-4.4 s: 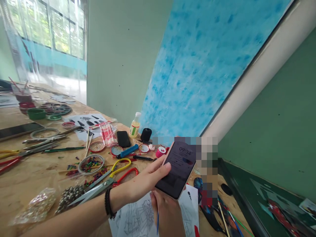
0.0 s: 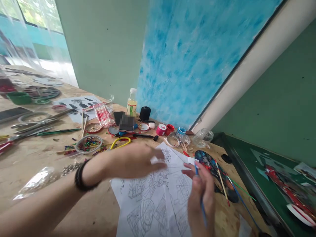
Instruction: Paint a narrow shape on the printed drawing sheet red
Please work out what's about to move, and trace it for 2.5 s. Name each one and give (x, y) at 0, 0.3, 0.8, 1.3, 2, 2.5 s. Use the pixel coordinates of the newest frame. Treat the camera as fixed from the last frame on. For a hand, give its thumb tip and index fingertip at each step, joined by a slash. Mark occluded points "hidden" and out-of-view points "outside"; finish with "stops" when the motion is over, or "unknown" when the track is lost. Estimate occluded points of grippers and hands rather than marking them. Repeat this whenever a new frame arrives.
thin blue paintbrush: (201, 197) (256, 190) (247, 200) (233, 192) (219, 200) (212, 202)
printed drawing sheet with red shape: (156, 201) (163, 203) (153, 194) (138, 186) (138, 180) (137, 180)
left hand: (164, 171)/(162, 155) (174, 222)/(179, 183) (142, 219)/(162, 190) (142, 213)/(162, 188) outside/(186, 235) unknown
right hand: (195, 176)/(192, 165) (226, 177)/(219, 174) (222, 185)/(217, 183) (208, 184)/(206, 185) (202, 185)/(198, 180) (203, 189)/(200, 181)

